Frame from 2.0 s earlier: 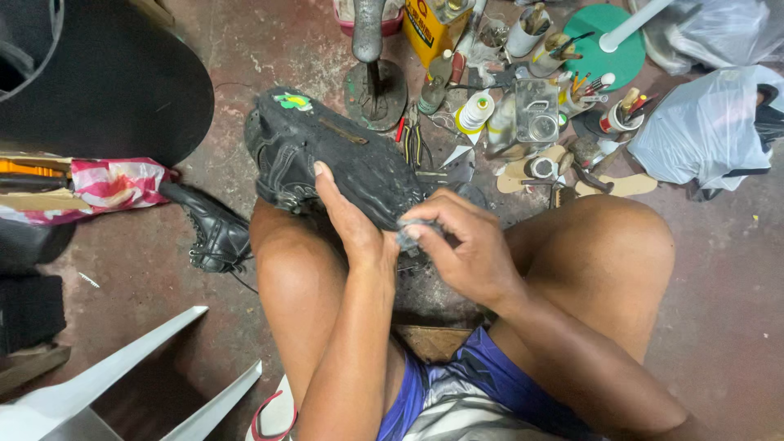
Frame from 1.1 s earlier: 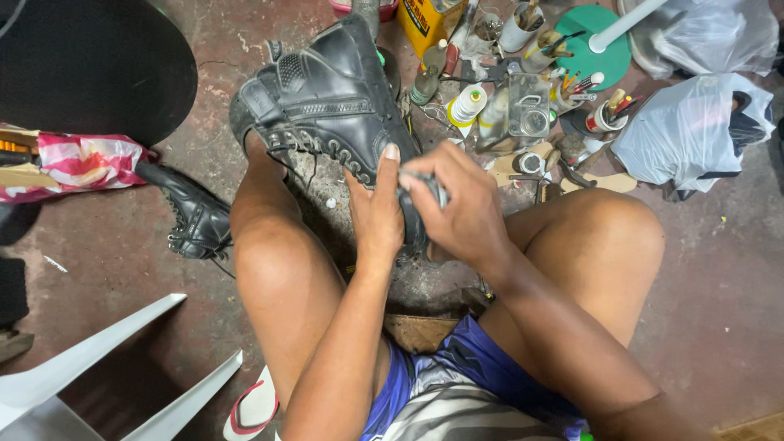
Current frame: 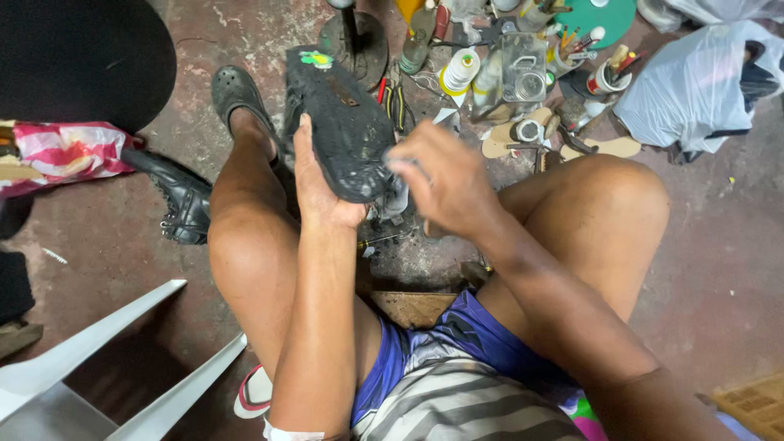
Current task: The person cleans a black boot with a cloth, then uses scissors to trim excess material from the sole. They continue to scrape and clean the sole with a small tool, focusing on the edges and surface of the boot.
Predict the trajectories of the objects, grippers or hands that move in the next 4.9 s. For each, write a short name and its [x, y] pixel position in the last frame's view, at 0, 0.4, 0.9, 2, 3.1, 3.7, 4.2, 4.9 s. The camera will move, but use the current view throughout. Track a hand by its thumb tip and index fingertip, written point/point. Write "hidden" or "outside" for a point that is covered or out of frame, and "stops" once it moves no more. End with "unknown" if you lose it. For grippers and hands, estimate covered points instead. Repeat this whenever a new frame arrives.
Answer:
black leather boot with exposed sole: [337, 123] [346, 106] [321, 107] [300, 113] [310, 103] [317, 87] [315, 88] [375, 101]
small grey cloth: [398, 165] [427, 144] [419, 166] [409, 195] [465, 144] [417, 171] [431, 157] [459, 112]
left hand: [300, 116]/[340, 101] [299, 121]/[369, 111] [283, 143]/[346, 106] [263, 160]/[347, 136] [294, 139]/[337, 100] [354, 142]/[357, 120] [317, 140]/[354, 118] [411, 178]/[407, 151]
right hand: [393, 162]/[395, 157] [429, 139]/[431, 129] [423, 159]/[424, 146] [409, 188]/[409, 175] [468, 142]/[465, 127] [407, 168]/[408, 153] [435, 165]/[432, 146] [448, 109]/[457, 92]

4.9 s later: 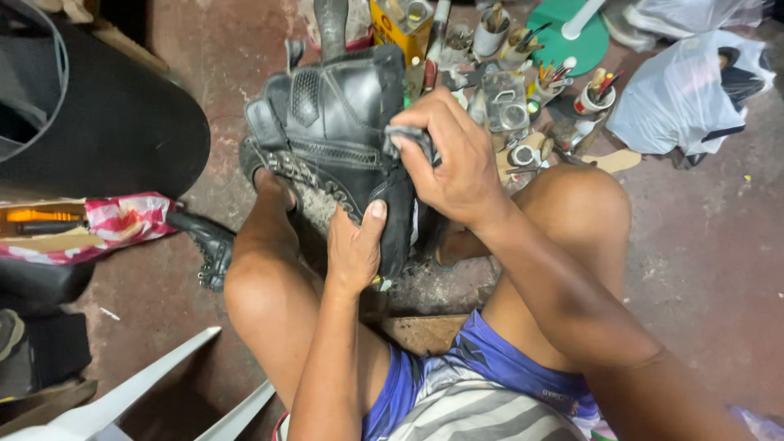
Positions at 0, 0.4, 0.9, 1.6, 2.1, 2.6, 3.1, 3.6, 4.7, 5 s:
black leather boot with exposed sole: [343, 141] [359, 146] [358, 155] [331, 155] [342, 168] [314, 161] [326, 182] [355, 184] [380, 203] [385, 209]
small grey cloth: [408, 141] [420, 161] [421, 124] [382, 203] [395, 121] [361, 197] [369, 234] [362, 150] [393, 146] [402, 145]
left hand: [380, 203]/[379, 180] [385, 211]/[376, 189] [383, 217]/[378, 196] [349, 202]/[360, 199] [361, 215]/[361, 202] [332, 191]/[351, 207] [310, 183]/[345, 178] [321, 182]/[366, 171] [370, 230]/[343, 237] [409, 206]/[333, 165]
right hand: [399, 139]/[402, 124] [419, 159]/[415, 146] [424, 130]/[423, 117] [385, 201]/[377, 196] [391, 129]/[387, 121] [360, 205]/[353, 200] [368, 231]/[363, 227] [366, 147]/[360, 142] [377, 207]/[367, 162] [384, 148]/[388, 141]

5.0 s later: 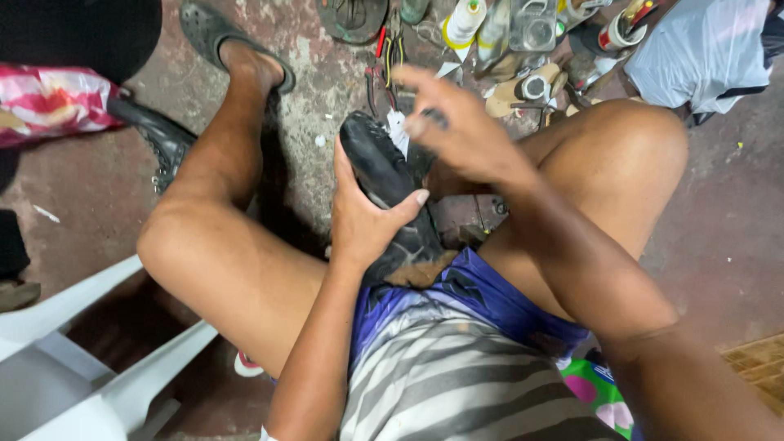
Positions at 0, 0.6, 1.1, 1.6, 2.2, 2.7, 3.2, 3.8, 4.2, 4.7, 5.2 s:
black leather boot with exposed sole: [394, 196] [347, 211] [343, 189] [396, 185] [457, 272] [480, 331] stops
dark metal scissors: hidden [541, 186] [541, 186] [572, 158] [671, 244] [565, 338] [648, 329] outside outside [772, 259] [756, 238]
left hand: [424, 194]/[335, 127] [286, 163]/[325, 152] [298, 133]/[324, 126] [362, 157]/[361, 139] [442, 258]/[423, 168] [576, 315]/[556, 290] [654, 258]/[642, 250] [722, 249]/[715, 213] outside [769, 173]/[741, 139] [355, 214]/[414, 146]
right hand: [406, 123]/[411, 110] [559, 172]/[545, 174] [533, 199]/[553, 193] [552, 170]/[557, 160] [674, 229]/[646, 215] [543, 337]/[521, 304] outside/[595, 259] outside/[779, 254] [774, 275]/[740, 267] [756, 252]/[748, 241] [749, 222]/[725, 227]

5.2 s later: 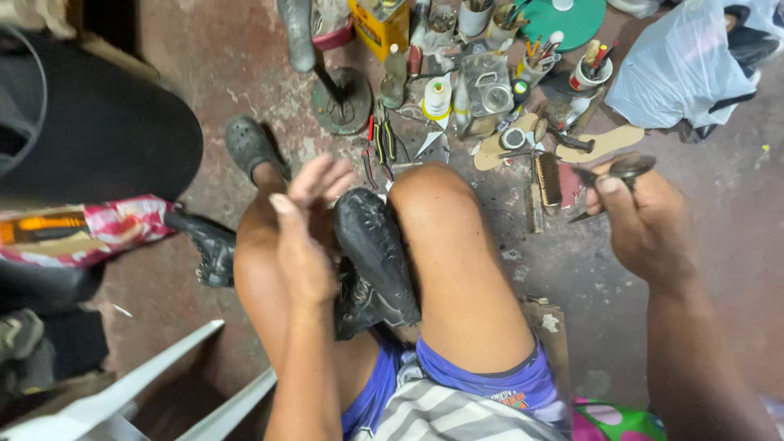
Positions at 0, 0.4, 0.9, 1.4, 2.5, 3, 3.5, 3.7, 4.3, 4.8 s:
black leather boot with exposed sole: [371, 267] [365, 263] [351, 248] [350, 246] [349, 246] [348, 238] [342, 238] [346, 241] [347, 242] [340, 240]
dark metal scissors: [606, 186] [434, 205] [413, 203] [413, 215] [415, 216] [415, 207] [419, 231] [413, 218] [418, 217] [419, 242]
left hand: [272, 196]/[327, 157] [319, 194]/[377, 168] [311, 177]/[372, 158] [308, 177]/[367, 155] [312, 179]/[370, 155] [310, 175]/[367, 153] [308, 172]/[365, 152] [312, 175]/[364, 156] [308, 171]/[363, 153] [296, 171]/[360, 151]
right hand: [605, 177]/[593, 185] [431, 214]/[431, 200] [415, 206]/[410, 202] [411, 217]/[409, 207] [420, 221]/[417, 213] [423, 212]/[417, 203] [422, 237]/[424, 226] [409, 226]/[426, 213] [420, 223]/[424, 213] [423, 250]/[414, 236]

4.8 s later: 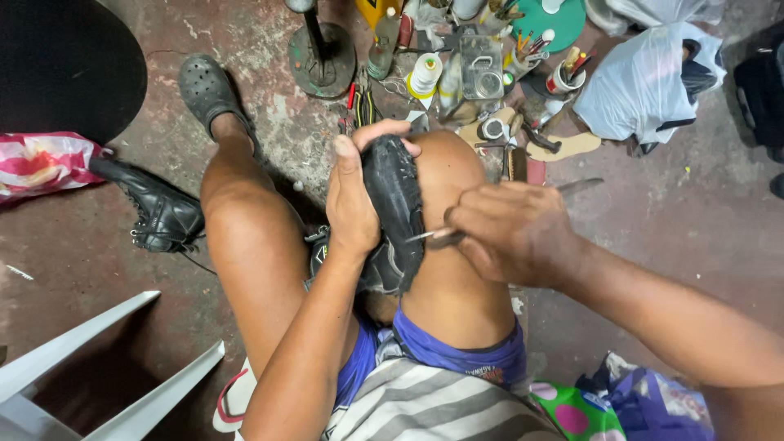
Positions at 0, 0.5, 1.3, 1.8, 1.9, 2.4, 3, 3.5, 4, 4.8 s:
black leather boot with exposed sole: [390, 220] [370, 257] [374, 254] [376, 259] [381, 256] [379, 267] [375, 264] [377, 266] [374, 258] [371, 255]
dark metal scissors: [459, 230] [417, 204] [402, 190] [408, 199] [407, 189] [392, 196] [396, 211] [396, 216] [406, 240] [427, 220]
left hand: [334, 138]/[398, 124] [279, 164]/[366, 181] [298, 202]/[357, 172] [312, 205]/[373, 182] [317, 200]/[374, 180] [324, 200]/[371, 187] [331, 201]/[373, 190] [331, 194]/[377, 187] [326, 196]/[376, 187] [348, 220]/[380, 197]
right hand: [460, 238]/[457, 224] [400, 216]/[395, 192] [377, 199]/[380, 182] [387, 202]/[395, 196] [387, 191]/[400, 189] [376, 204]/[398, 201] [383, 217]/[394, 211] [385, 222]/[391, 218] [388, 246]/[398, 241] [414, 220]/[419, 213]

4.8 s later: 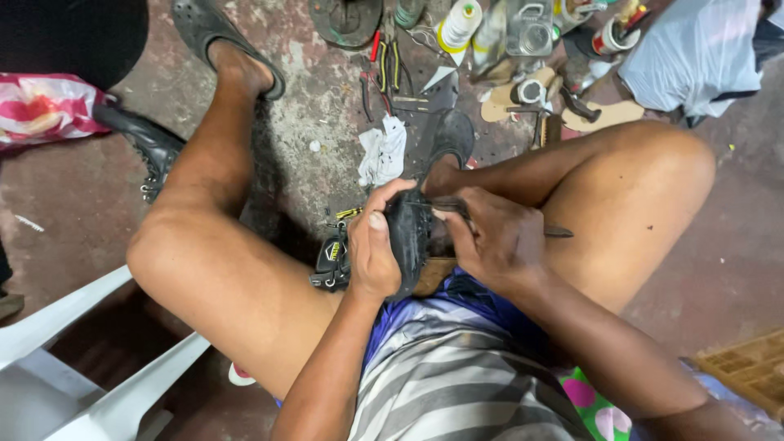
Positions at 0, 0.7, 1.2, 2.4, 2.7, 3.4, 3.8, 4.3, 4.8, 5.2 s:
black leather boot with exposed sole: [394, 245] [396, 236] [396, 230] [389, 241] [388, 237] [377, 236] [375, 221] [376, 245] [373, 254] [380, 258]
dark metal scissors: [459, 208] [451, 202] [448, 199] [446, 219] [439, 224] [447, 217] [447, 220] [430, 226] [418, 223] [423, 220]
left hand: [372, 208]/[406, 178] [382, 216]/[408, 173] [375, 209]/[404, 168] [356, 177]/[404, 172] [352, 180]/[399, 166] [321, 195]/[383, 170] [298, 218]/[364, 149] [315, 211]/[391, 182] [337, 222]/[403, 198] [351, 225]/[410, 210]
right hand: [445, 209]/[450, 200] [439, 209]/[449, 202] [436, 206]/[443, 199] [429, 219]/[432, 212] [426, 230]/[430, 215] [437, 221]/[443, 215] [447, 196]/[431, 215] [408, 229]/[412, 220] [390, 246]/[414, 221] [396, 250]/[425, 220]

